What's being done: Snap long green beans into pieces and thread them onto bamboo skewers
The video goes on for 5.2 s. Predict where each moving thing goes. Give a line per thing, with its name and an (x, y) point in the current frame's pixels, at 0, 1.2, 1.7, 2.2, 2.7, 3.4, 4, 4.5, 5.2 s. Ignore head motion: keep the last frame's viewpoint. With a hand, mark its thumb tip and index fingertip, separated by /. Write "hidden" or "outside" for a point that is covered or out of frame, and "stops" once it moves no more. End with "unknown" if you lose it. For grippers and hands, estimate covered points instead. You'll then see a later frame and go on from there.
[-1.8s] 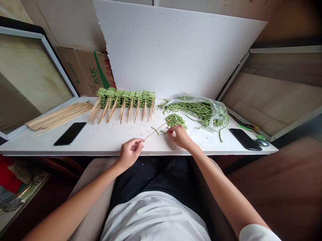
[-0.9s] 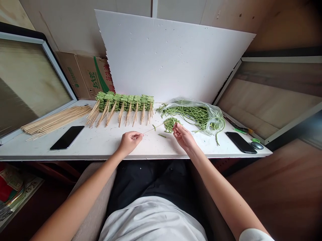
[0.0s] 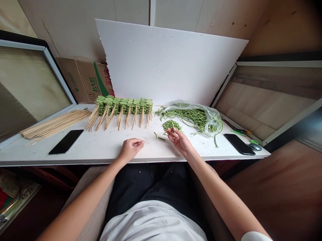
short green bean piece: (155, 135) (156, 136) (156, 136) (157, 136) (157, 137) (158, 138) (155, 139) (154, 140) (152, 142)
short green bean piece: (169, 131) (170, 133) (169, 133) (170, 131) (170, 133) (173, 129) (171, 132) (170, 134) (162, 137)
left hand: (144, 143)/(145, 144) (143, 143)/(145, 144) (143, 143)/(146, 145) (144, 143)/(146, 143) (144, 144)/(147, 143) (146, 146)/(148, 145) (144, 147)/(146, 146) (140, 146)/(144, 147) (136, 147)/(143, 148)
right hand: (174, 128)/(172, 129) (173, 129)/(172, 130) (173, 129)/(172, 130) (173, 130)/(171, 130) (173, 130)/(171, 131) (173, 130)/(173, 130) (170, 131)/(169, 132) (169, 134)/(169, 134) (162, 139)/(163, 141)

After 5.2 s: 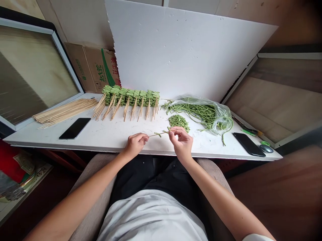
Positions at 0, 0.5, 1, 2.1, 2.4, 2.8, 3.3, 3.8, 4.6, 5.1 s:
bamboo skewer: (156, 135) (157, 136) (158, 137) (157, 127) (157, 128) (158, 129) stops
short green bean piece: (158, 135) (158, 136) (159, 135) (157, 127) (157, 128) (158, 129) stops
short green bean piece: (169, 130) (165, 132) (161, 135) (159, 126) (159, 127) (160, 129) stops
short green bean piece: (166, 132) (166, 132) (166, 132) (166, 132) (166, 132) (166, 132) (174, 128) (173, 128) stops
left hand: (141, 138)/(148, 140) (142, 139)/(149, 140) (144, 139)/(150, 141) (146, 134)/(148, 136) (147, 134)/(148, 136) (146, 134)/(148, 136) stops
right hand: (170, 132)/(170, 134) (166, 135)/(167, 137) (162, 137)/(163, 139) (176, 124)/(175, 122) (179, 123)/(177, 123) (179, 122)/(176, 123) (178, 123)/(175, 124) (179, 122)/(175, 123) (178, 123)/(175, 125) (176, 125)/(175, 126)

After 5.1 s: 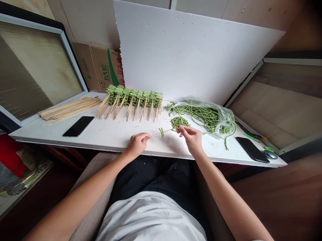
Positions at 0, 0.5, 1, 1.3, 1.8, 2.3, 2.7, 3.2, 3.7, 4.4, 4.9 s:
short green bean piece: (177, 131) (177, 130) (178, 130) (177, 130) (176, 131) (170, 133) (166, 133) (167, 133) (162, 137) stops
left hand: (147, 136)/(151, 138) (147, 136)/(151, 138) (146, 137)/(151, 139) (145, 137)/(151, 139) (145, 138)/(151, 139) (146, 138)/(151, 140) (147, 137)/(151, 140) (153, 137)/(153, 137) (157, 136)/(157, 135) stops
right hand: (180, 127)/(178, 128) (180, 127)/(178, 126) (180, 127)/(179, 128) (179, 128)/(178, 129) (177, 129)/(176, 131) (169, 134)/(169, 136) (165, 136)/(166, 136) (163, 137)/(164, 136) (159, 142)/(160, 138) stops

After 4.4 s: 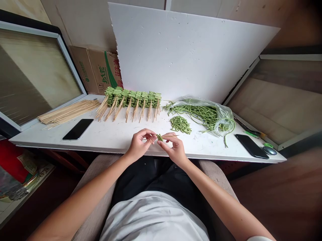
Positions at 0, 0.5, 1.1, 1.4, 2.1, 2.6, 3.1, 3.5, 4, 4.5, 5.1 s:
bamboo skewer: (162, 137) (162, 137) (162, 131) (151, 125) (144, 125) (144, 125) (142, 126) (116, 129) stops
short green bean piece: (158, 138) (158, 137) (160, 132) (148, 126) (143, 126) (142, 126) (141, 126) (125, 128) stops
short green bean piece: (160, 137) (159, 137) (162, 131) (149, 125) (144, 126) (144, 126) (142, 126) (127, 128) stops
short green bean piece: (162, 137) (161, 137) (164, 131) (151, 125) (146, 126) (145, 126) (144, 126) (128, 128) stops
long green bean: hidden hidden hidden hidden (211, 113) (202, 106) (217, 91) (209, 72) (160, 97) (151, 110) (144, 136)
left hand: (157, 136)/(156, 136) (157, 137)/(155, 136) (150, 135)/(149, 135) (139, 130)/(138, 130) (135, 129)/(133, 130) (136, 129)/(133, 129) (134, 129)/(133, 130) (123, 129)/(123, 129) (145, 121)/(144, 113) (127, 112)/(134, 110) (145, 132)/(144, 123)
right hand: (159, 142)/(159, 138) (159, 143)/(159, 138) (160, 142)/(161, 134) (185, 123)/(183, 122) (215, 118)/(211, 120) (213, 100)/(211, 102) (253, 58)/(249, 63) (261, 12)/(252, 34) (194, 59)/(190, 58) (184, 107)/(184, 104) (167, 133)/(171, 131)

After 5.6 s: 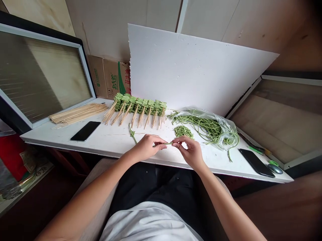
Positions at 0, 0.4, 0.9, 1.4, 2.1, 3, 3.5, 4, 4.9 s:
long green bean: (143, 143) (144, 145) (143, 146) (144, 146) (144, 146) (142, 139) (141, 136) (143, 140) (144, 136)
left hand: (167, 146)/(169, 145) (169, 146)/(171, 147) (167, 148)/(168, 154) (166, 151)/(166, 157) (163, 149)/(164, 156) (162, 135)/(166, 135) (163, 137)/(162, 130) (168, 145)/(167, 135) (163, 142)/(166, 147)
right hand: (173, 143)/(174, 142) (172, 146)/(171, 146) (173, 149)/(169, 152) (172, 152)/(167, 156) (172, 148)/(168, 152) (196, 133)/(196, 133) (190, 124)/(190, 128) (170, 142)/(168, 140) (166, 145)/(166, 147)

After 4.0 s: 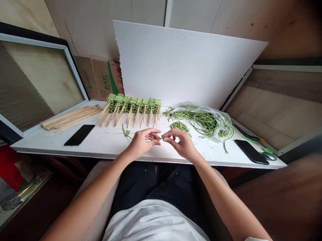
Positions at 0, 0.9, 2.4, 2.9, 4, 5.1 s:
left hand: (162, 142)/(161, 133) (158, 140)/(160, 144) (159, 141)/(160, 141) (160, 143)/(159, 145) (158, 141)/(157, 140) (158, 141)/(159, 140)
right hand: (164, 139)/(161, 137) (160, 142)/(160, 144) (161, 142)/(159, 140) (162, 141)/(160, 143) (172, 133)/(169, 139) (162, 142)/(161, 138)

